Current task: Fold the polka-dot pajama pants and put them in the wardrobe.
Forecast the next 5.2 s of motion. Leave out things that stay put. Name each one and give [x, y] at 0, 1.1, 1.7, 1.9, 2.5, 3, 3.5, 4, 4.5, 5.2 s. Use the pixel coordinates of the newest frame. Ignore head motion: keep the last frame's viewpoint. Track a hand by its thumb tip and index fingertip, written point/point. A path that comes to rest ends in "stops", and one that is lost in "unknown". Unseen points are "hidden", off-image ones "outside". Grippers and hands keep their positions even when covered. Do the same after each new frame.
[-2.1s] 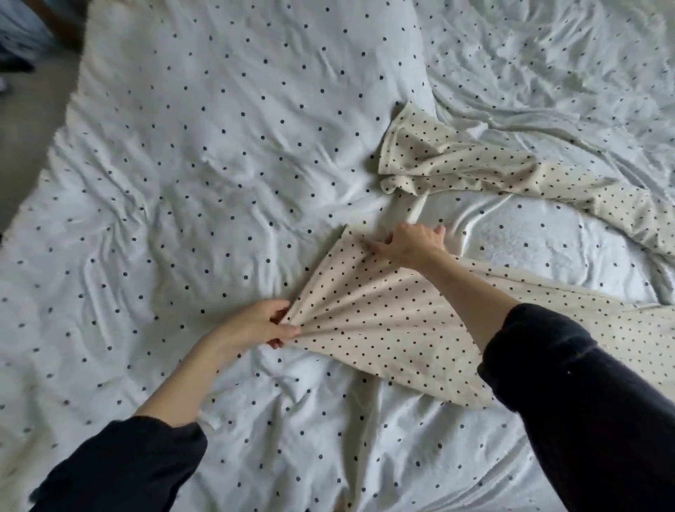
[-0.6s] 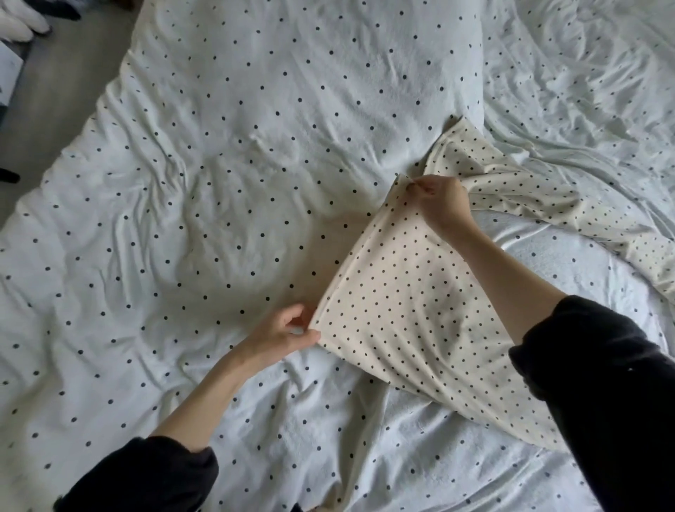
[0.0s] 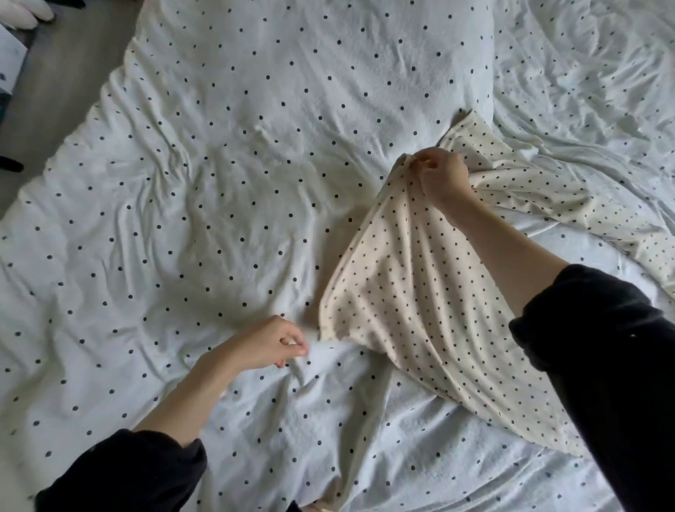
cream polka-dot pajama pants: [480, 322] [452, 334] [557, 343] [551, 319] [525, 310] [554, 209] [643, 256] [605, 351] [642, 357] [642, 361]
left hand: [308, 349]/[304, 353] [292, 339]/[276, 358] [422, 208]/[426, 208] [450, 192]/[439, 193] [409, 220]/[417, 211] [384, 165]/[395, 168] [430, 184]/[438, 159] [602, 272]/[613, 256] [619, 273]/[624, 272] outside
right hand: [421, 161]/[409, 159] [383, 204]/[378, 217] [515, 176]/[504, 170] [466, 179]/[469, 158] [472, 135]/[476, 129] [528, 52]/[514, 48] [520, 165]/[516, 143] [645, 303]/[666, 271] outside outside

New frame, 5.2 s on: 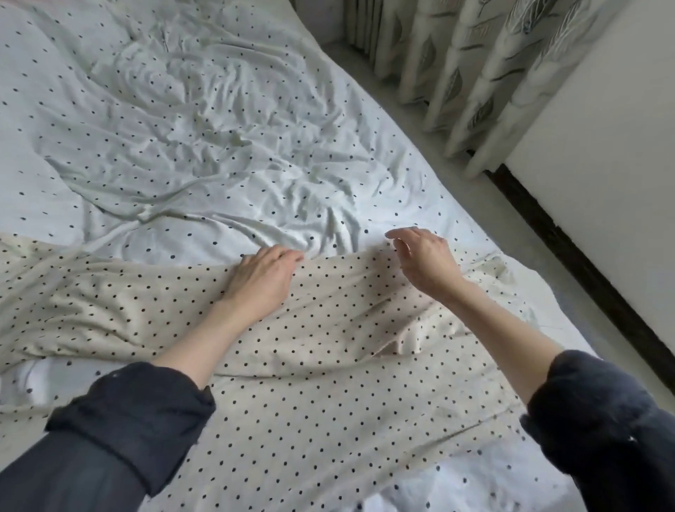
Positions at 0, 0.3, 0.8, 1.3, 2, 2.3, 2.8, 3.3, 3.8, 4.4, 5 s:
cream polka-dot pajama pants: [306, 364] [335, 354] [329, 329] [337, 342] [299, 317] [280, 340] [292, 352] [287, 383] [306, 310] [308, 287] [253, 297]
left hand: [292, 260]/[301, 252] [317, 260]/[286, 269] [298, 210]/[294, 207] [400, 250]/[400, 234] [401, 298]/[405, 270] [396, 408]/[412, 387] [372, 494]/[383, 466] [365, 467]/[359, 460] [332, 233]/[327, 230] [335, 214]/[332, 212] [223, 343]/[217, 320]
right hand: [396, 239]/[388, 233] [378, 254]/[394, 251] [403, 212]/[405, 226] [477, 218]/[478, 223] [540, 329]/[528, 334] [575, 406]/[568, 406] [566, 383]/[569, 399] [626, 420]/[610, 408] [566, 258]/[558, 264] [494, 243]/[488, 253] [312, 308]/[309, 284]

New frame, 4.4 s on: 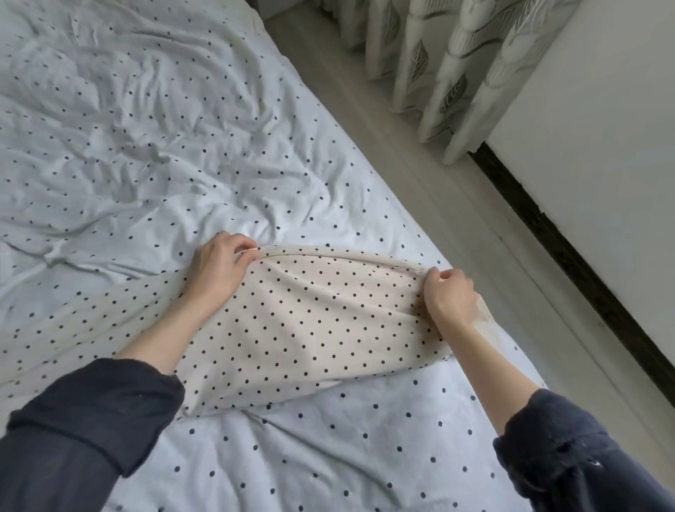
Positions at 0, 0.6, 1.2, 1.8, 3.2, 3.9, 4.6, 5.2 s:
cream polka-dot pajama pants: [232, 333] [147, 368] [50, 414] outside [20, 397] [8, 396] outside [2, 392]
left hand: [253, 251]/[253, 247] [116, 422]/[108, 396] outside outside outside outside outside outside
right hand: [441, 272]/[438, 280] [215, 377]/[216, 345] outside outside outside outside outside outside

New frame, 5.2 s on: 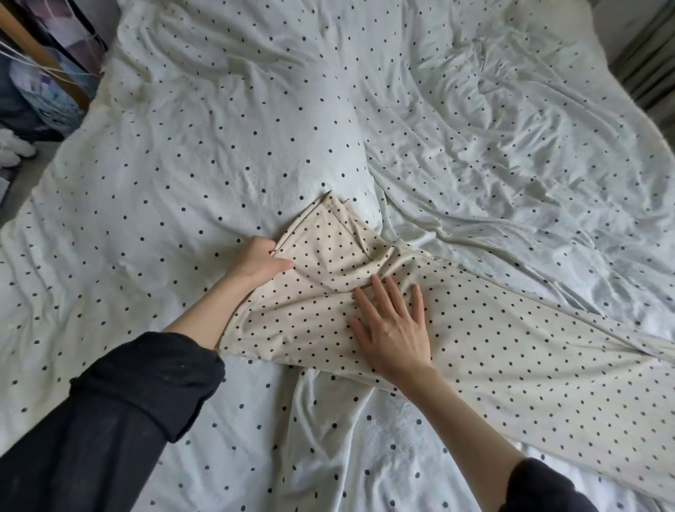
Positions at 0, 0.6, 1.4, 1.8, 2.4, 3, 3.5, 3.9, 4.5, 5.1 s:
cream polka-dot pajama pants: [464, 343] [626, 402] [525, 378] [519, 364] [530, 366] [546, 375] [563, 377] [605, 377] [627, 407] [621, 418]
left hand: [294, 264]/[282, 266] [481, 283]/[486, 296] [381, 311]/[381, 296] [361, 363]/[371, 364] [403, 319]/[391, 290] [446, 395]/[456, 404] [465, 393]/[444, 383] [438, 379]/[441, 368] [429, 421]/[459, 396] [427, 425]/[438, 404]
right hand: [350, 314]/[356, 283] [518, 328]/[500, 320] [397, 273]/[395, 266] [379, 293]/[381, 278] [436, 265]/[420, 235] [442, 239]/[461, 256] [492, 258]/[492, 255] [471, 346]/[461, 329] [498, 429]/[472, 423] [457, 439]/[474, 463]

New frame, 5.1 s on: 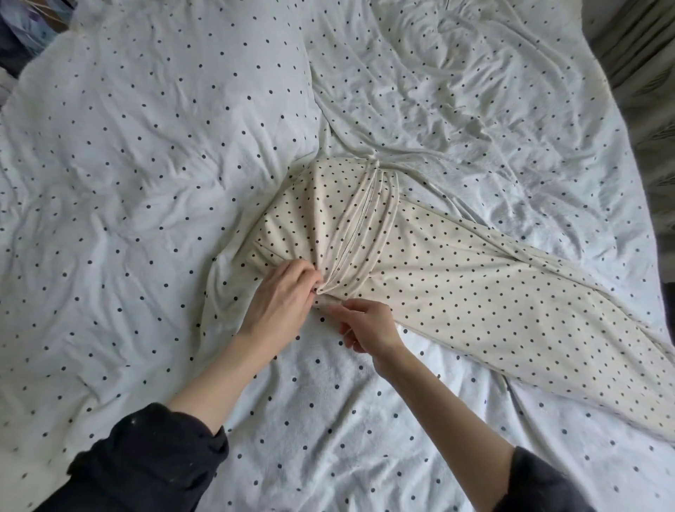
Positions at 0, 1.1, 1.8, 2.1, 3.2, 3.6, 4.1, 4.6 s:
cream polka-dot pajama pants: [459, 290] [408, 262] [448, 283] [488, 294] [516, 330] [421, 353] [500, 358] [509, 347]
left hand: [308, 298]/[317, 280] [314, 296]/[322, 288] [298, 218]/[291, 221] [346, 193]/[346, 190] [363, 270]/[371, 252] [263, 314]/[270, 269] [408, 325]/[400, 304] [403, 322]/[394, 309]
right hand: [325, 304]/[334, 320] [392, 165]/[394, 168] [340, 254]/[351, 219] [392, 231]/[397, 211] [413, 292]/[418, 264] [309, 345]/[314, 312] [477, 358]/[459, 342] [476, 350]/[466, 323]

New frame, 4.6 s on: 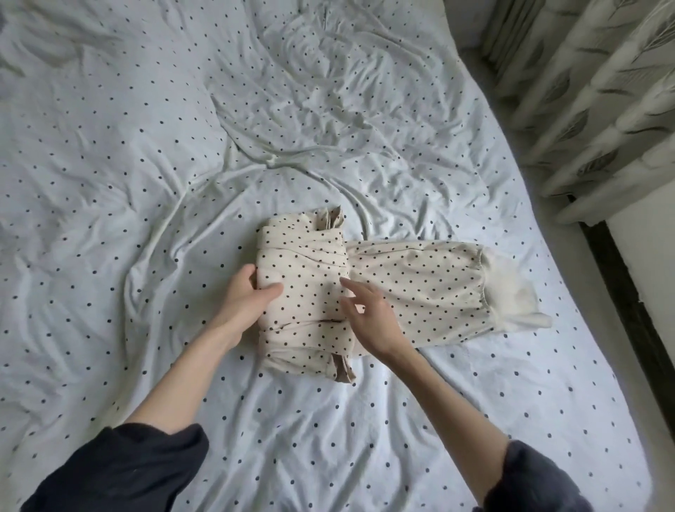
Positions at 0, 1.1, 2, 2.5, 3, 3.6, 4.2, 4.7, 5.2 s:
cream polka-dot pajama pants: [374, 287] [442, 284] [508, 304] [442, 327] [448, 363] hidden hidden hidden hidden
left hand: [281, 285]/[272, 276] [418, 264]/[404, 251] [494, 290]/[478, 283] [412, 319]/[408, 306] [424, 317]/[427, 308] unknown
right hand: [343, 295]/[339, 276] [463, 282]/[446, 273] [535, 303]/[535, 309] [475, 349]/[510, 356] [504, 372]/[515, 390] unknown

